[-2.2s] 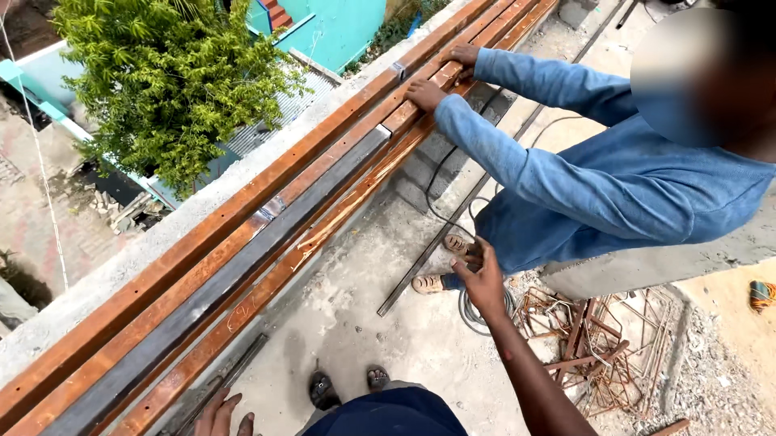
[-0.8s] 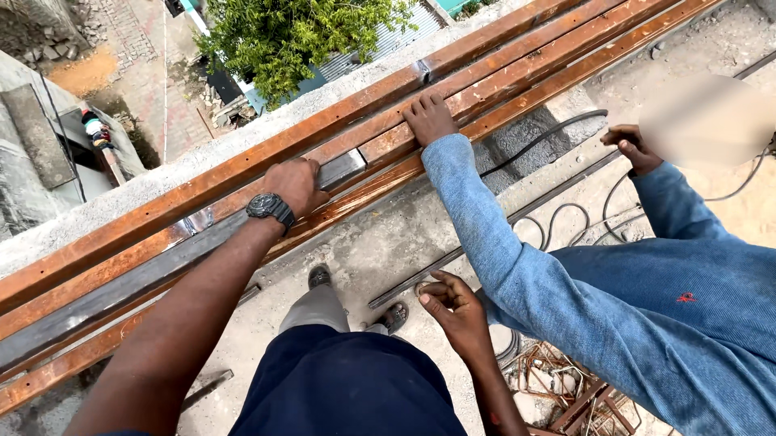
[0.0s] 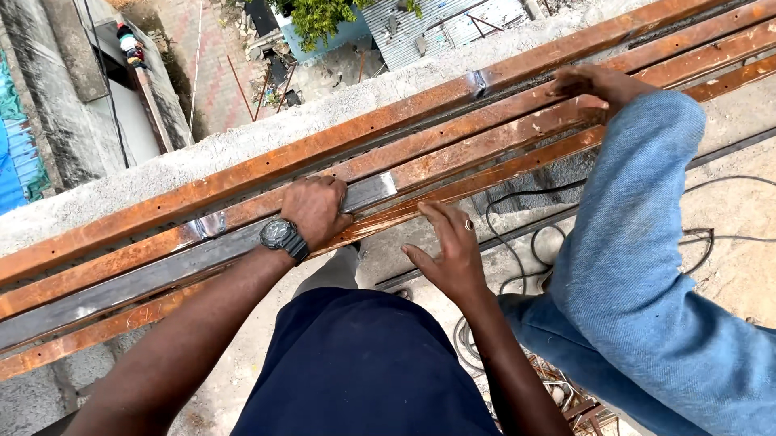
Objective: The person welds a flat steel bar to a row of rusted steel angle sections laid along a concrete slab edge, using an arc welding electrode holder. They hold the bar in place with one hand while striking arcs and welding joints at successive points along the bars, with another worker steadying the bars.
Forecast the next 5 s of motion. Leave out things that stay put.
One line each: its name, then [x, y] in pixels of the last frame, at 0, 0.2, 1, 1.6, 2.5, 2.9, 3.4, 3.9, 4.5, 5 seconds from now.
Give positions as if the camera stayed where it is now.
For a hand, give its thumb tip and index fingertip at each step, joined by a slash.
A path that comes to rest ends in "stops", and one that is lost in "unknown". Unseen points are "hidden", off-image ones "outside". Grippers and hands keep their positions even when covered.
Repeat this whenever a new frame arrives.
grey steel bar: [182, 264] [186, 265] [185, 268] [182, 269] [188, 267] [188, 267] [179, 271] [208, 257] [293, 220] [290, 224]
long rusted steel bar: [570, 115] [573, 116] [590, 109] [585, 117] [582, 116] [569, 116] [565, 121] [569, 130] [597, 119] [606, 128]
left hand: [349, 221]/[335, 198] [350, 221]/[336, 197] [353, 219]/[342, 199] [354, 221]/[346, 199] [355, 221]/[344, 200] [358, 223]/[344, 196] [359, 222]/[343, 200] [362, 227]/[351, 198] [379, 218]/[368, 195] [379, 217]/[365, 195]
right hand: [405, 248]/[422, 205] [438, 193]/[430, 153] [450, 178]/[445, 157] [459, 172]/[444, 153] [453, 184]/[445, 158] [453, 182]/[441, 153] [456, 174]/[442, 158] [451, 184]/[439, 163] [425, 196]/[409, 165] [452, 244]/[491, 197]

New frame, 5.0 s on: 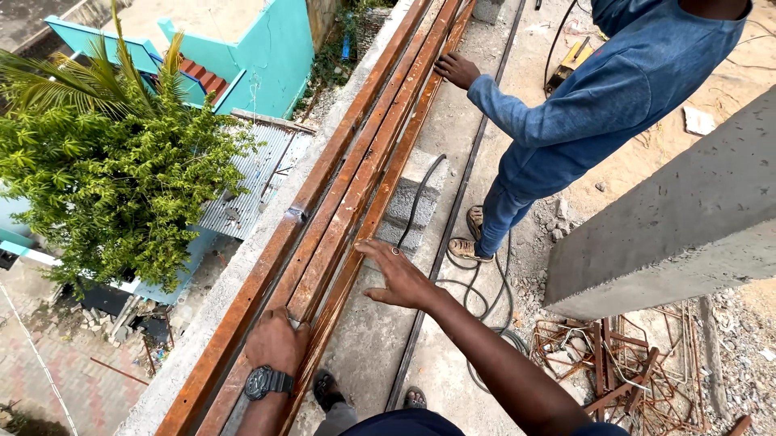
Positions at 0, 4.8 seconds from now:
right hand: [367, 297]/[360, 246] [594, 139]/[575, 164]

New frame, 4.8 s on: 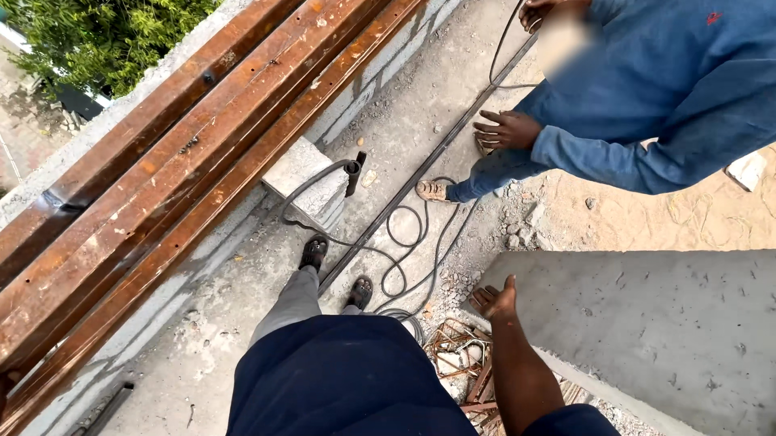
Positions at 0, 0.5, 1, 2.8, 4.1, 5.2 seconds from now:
long rusted steel bar: [182, 157] [182, 157] [182, 157] [226, 214] [202, 209] [197, 183]
welding electrode holder with rod: [355, 173] [355, 173] [355, 173] [442, 149] [113, 265] [124, 245]
right hand: [515, 274]/[487, 285] [446, 251]/[437, 263] [365, 197]/[349, 195] [422, 179]/[418, 154] [158, 318]/[67, 252] [175, 283]/[90, 236]

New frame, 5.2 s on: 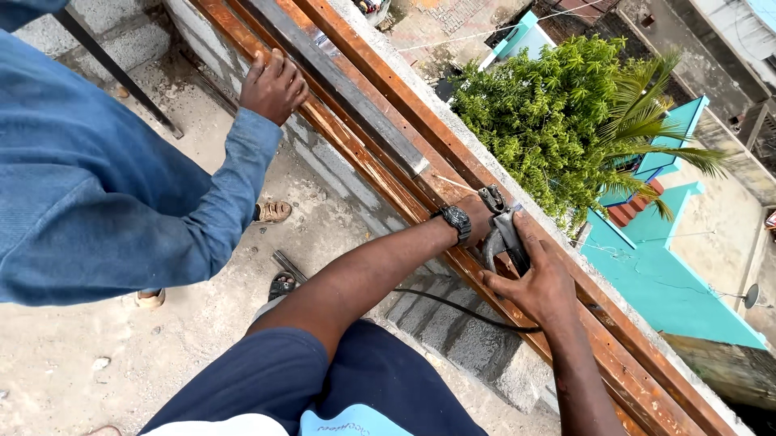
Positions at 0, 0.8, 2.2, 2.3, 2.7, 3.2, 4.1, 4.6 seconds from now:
long rusted steel bar: [582, 317] [577, 305] [486, 227] [491, 229] [567, 294] [560, 300] [565, 299] [566, 301]
welding electrode holder with rod: [504, 236] [509, 240] [516, 240] [516, 240] [514, 225] [494, 218] [493, 219] [504, 215]
left hand: [475, 235]/[477, 232] [475, 230]/[477, 228] [486, 235]/[490, 228] [484, 239]/[487, 235] [480, 232]/[481, 220] [488, 216]/[492, 211] [504, 206]/[500, 214] [477, 232]/[482, 216]

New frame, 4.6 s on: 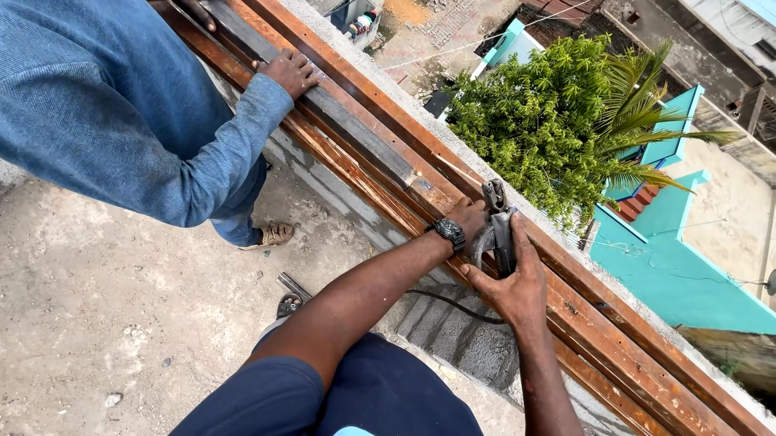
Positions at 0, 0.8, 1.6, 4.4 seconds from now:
grey steel bar: [315, 97] [315, 97] [298, 68] outside
long rusted steel bar: [576, 312] [571, 300] [538, 287] hidden
welding electrode holder with rod: [497, 230] [539, 342] [507, 374] hidden
left hand: [479, 246]/[482, 229] [463, 231]/[472, 232] [321, 129]/[341, 108] [202, 80]/[230, 67]
right hand: [462, 272]/[516, 218] [505, 341]/[571, 332] [471, 371]/[545, 378] [262, 272]/[319, 305]

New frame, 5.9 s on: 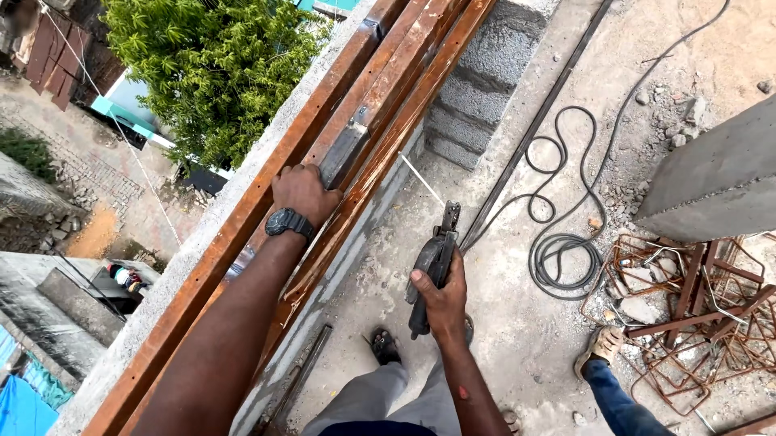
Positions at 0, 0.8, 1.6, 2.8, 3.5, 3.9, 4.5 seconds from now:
welding electrode holder with rod: [434, 264] [398, 235] [398, 236] [400, 236] [395, 233] stops
right hand: [413, 272]/[442, 243] [367, 244]/[412, 215] [368, 243]/[416, 216] [372, 243]/[411, 219] [367, 243]/[412, 216] stops

